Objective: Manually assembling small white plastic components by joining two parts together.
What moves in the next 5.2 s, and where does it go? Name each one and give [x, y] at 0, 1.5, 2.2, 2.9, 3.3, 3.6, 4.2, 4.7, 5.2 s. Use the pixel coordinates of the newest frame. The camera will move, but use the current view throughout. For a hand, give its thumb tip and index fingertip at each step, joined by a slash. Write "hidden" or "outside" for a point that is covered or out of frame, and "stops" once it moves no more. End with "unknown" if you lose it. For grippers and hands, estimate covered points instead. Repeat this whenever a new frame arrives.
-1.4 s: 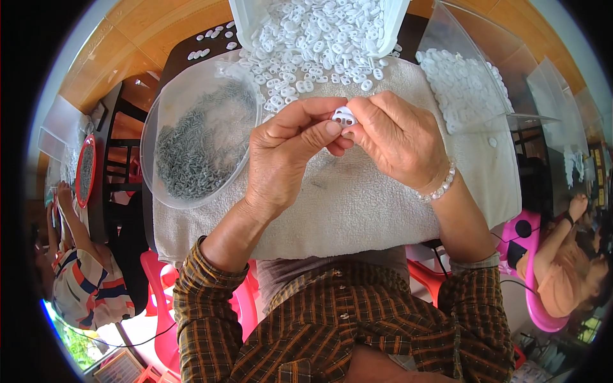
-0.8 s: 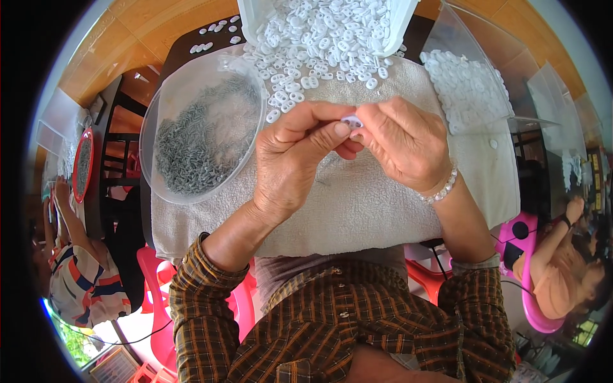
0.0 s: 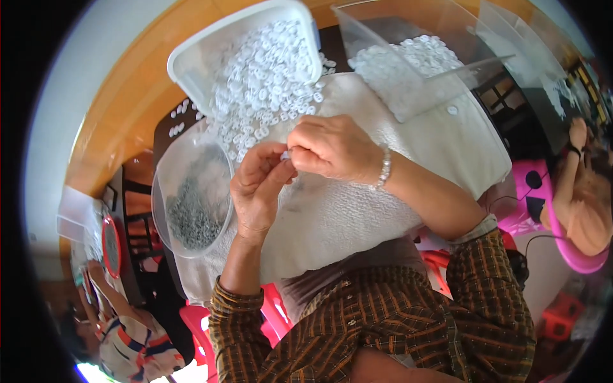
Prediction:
left hand: [290, 165]/[286, 146] [278, 157]/[280, 150] [277, 155]/[277, 149] [276, 157]/[280, 149] [283, 157]/[288, 150] [287, 162]/[290, 152] [290, 161]/[291, 155] [285, 158]/[288, 154] [289, 215]/[291, 205]

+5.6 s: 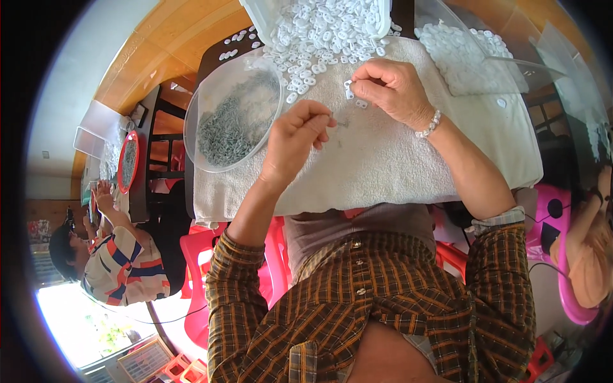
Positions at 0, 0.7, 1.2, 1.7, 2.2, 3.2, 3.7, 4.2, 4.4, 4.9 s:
small white plastic insert: [348, 84] [349, 91] [348, 92] [356, 97] hidden hidden hidden hidden hidden [350, 92]
small metal spring: [332, 117] [345, 97] [345, 98] [343, 97] [346, 102] [340, 98] hidden hidden hidden hidden
left hand: [326, 120]/[330, 118] [337, 95]/[343, 94] [339, 98]/[337, 89] [336, 98]/[331, 86] [341, 104]/[337, 87] [334, 98]/[330, 81] [332, 96]/[331, 82] [330, 94]/[331, 83] [330, 95]/[330, 83] [333, 99]/[331, 84]
right hand: [355, 85]/[356, 86] [356, 91]/[361, 91] [355, 92]/[359, 91] [361, 94]/[365, 91] [357, 101]/[354, 95] [362, 94]/[366, 92] [363, 103]/[365, 99] [369, 109]/[369, 107] [369, 110]/[370, 108] [357, 92]/[357, 94]

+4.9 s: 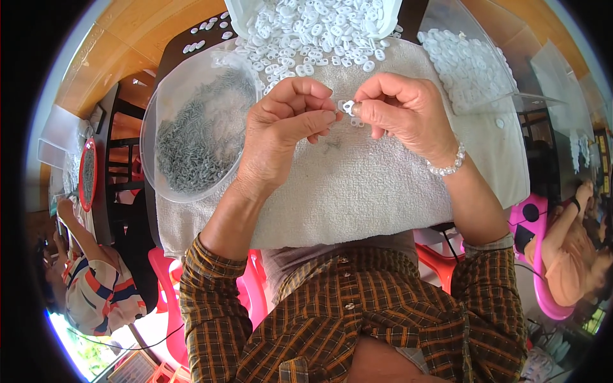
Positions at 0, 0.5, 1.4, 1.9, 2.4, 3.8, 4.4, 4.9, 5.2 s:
small white plastic insert: [349, 107] [344, 113] [353, 101] [347, 106] [351, 100] [357, 94] [360, 90] [355, 92] [363, 85]
white oval plastic housing: hidden hidden hidden hidden hidden [337, 94] [344, 113] [344, 99] [345, 103]
small metal spring: hidden hidden [346, 109] hidden hidden hidden [349, 97] [353, 95] [356, 93]
left hand: [327, 114]/[325, 94] [332, 122]/[330, 99] [336, 117]/[339, 104] [338, 118]/[343, 118] [338, 120]/[344, 115] [329, 99]/[335, 94] [336, 104]/[346, 97] [335, 99]/[345, 90] [340, 108]/[349, 104]
right hand: [358, 108]/[357, 110] [353, 114]/[355, 114] [361, 101]/[361, 106] [356, 107]/[359, 110] [360, 100]/[362, 105] [369, 91]/[363, 98] [372, 85]/[361, 92] [367, 90]/[357, 96] [377, 83]/[364, 86]

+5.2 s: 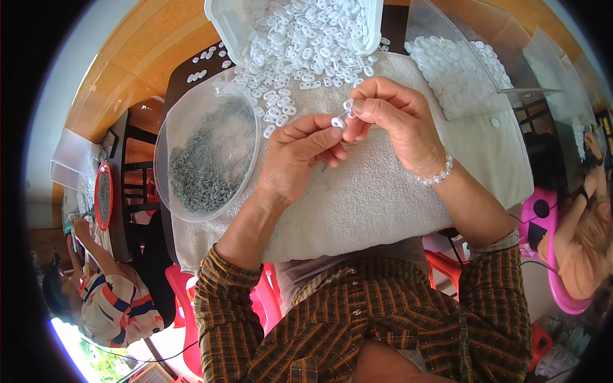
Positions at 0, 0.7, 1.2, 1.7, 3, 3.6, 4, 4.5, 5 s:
small white plastic insert: [350, 106] [348, 118] [348, 120] [347, 121] [342, 126] stops
left hand: [333, 128]/[342, 124] [325, 128]/[338, 122] [325, 129]/[337, 123] [334, 134]/[342, 126] [326, 125]/[338, 112] [323, 122]/[333, 111] stops
right hand: [362, 104]/[352, 107] [359, 119]/[364, 118] [358, 119]/[363, 117] [359, 120]/[363, 119] [348, 130]/[351, 117] [348, 129]/[349, 113] [349, 132]/[351, 113] [345, 135]/[351, 114] [344, 135]/[346, 114]

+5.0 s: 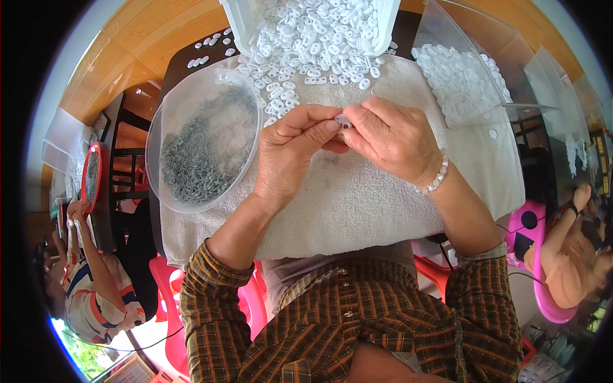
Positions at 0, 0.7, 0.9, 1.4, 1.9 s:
white oval plastic housing: [342, 120] [341, 115] [341, 114] [399, 68] hidden
left hand: [333, 124]/[341, 112] [329, 125]/[337, 121] [329, 117]/[337, 107] [315, 103]/[324, 96] [316, 105]/[322, 97]
right hand: [348, 132]/[354, 112] [349, 131]/[348, 119] [350, 122]/[351, 109] [415, 76]/[418, 70] [395, 100]/[388, 91]

